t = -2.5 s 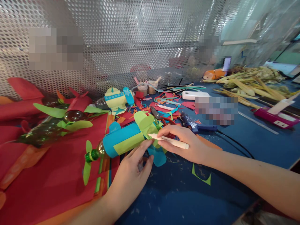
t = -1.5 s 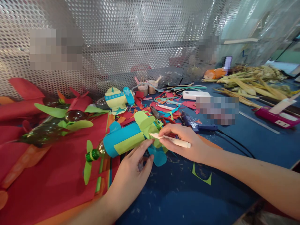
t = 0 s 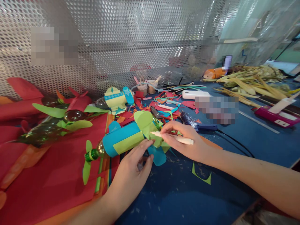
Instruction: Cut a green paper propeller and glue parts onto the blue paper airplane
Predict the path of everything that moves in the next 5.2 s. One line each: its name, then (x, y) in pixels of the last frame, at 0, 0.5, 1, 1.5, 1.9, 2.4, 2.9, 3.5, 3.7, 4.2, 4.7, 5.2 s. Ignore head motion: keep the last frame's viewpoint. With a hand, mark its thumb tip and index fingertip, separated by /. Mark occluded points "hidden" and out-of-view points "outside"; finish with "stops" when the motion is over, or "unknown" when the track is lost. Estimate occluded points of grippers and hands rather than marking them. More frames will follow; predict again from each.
white marker pen: (173, 137) (180, 131) (173, 135) stops
right hand: (163, 136)/(163, 138) (169, 126)/(171, 131) (163, 136)/(164, 135) (163, 136)/(164, 136) (163, 136)/(164, 135) (163, 134)/(165, 134) (164, 134)/(166, 135) stops

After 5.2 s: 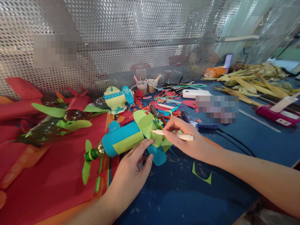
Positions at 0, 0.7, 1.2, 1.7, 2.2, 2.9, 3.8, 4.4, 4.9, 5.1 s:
white marker pen: (173, 134) (173, 135) (174, 134) (174, 134) (174, 135) (173, 136) (173, 137) (179, 132) (174, 137) (174, 137)
right hand: (164, 133)/(167, 136) (164, 134)/(167, 136) (164, 132)/(168, 136) (164, 132)/(168, 135) (164, 133)/(169, 136) (164, 134)/(168, 137) (164, 135)/(168, 138) (169, 128)/(172, 132) (165, 135)/(169, 139) (164, 135)/(168, 139)

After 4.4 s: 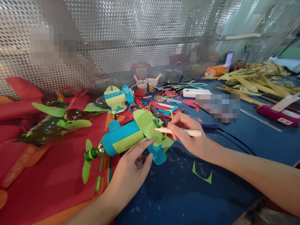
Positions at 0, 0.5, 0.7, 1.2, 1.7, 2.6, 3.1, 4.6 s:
white marker pen: (179, 131) (174, 136) (174, 136) (173, 137) (173, 136) (174, 136) (176, 133) (175, 133)
right hand: (169, 127)/(172, 132) (165, 135)/(169, 138) (164, 134)/(168, 138) (164, 136)/(168, 139) (164, 133)/(168, 137) (165, 134)/(169, 138) (167, 130)/(170, 133) (167, 131)/(169, 134)

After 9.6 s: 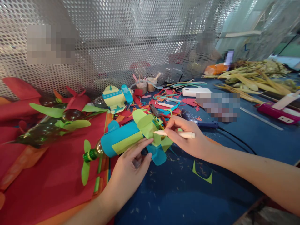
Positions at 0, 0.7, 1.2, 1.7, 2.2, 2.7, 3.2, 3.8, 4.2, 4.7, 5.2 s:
white marker pen: (175, 134) (175, 134) (173, 134) (171, 134) (171, 135) (174, 132) (176, 131) (186, 123) (173, 126) (172, 131) (171, 130)
left hand: (149, 153)/(152, 140) (149, 153)/(152, 141) (149, 153)/(152, 142) (149, 153)/(153, 142) (149, 153)/(152, 142) (149, 153)/(152, 142) (150, 152)/(153, 141) (127, 125)/(131, 124) (130, 135)/(153, 113) (138, 134)/(158, 117) (137, 136)/(154, 117)
right hand: (167, 132)/(170, 135) (165, 131)/(169, 134) (163, 133)/(167, 136) (162, 134)/(164, 137) (161, 136)/(162, 136) (164, 131)/(167, 133) (167, 128)/(171, 132) (172, 114)/(167, 122) (164, 132)/(163, 124) (163, 140)/(163, 131) (161, 137)/(163, 130)

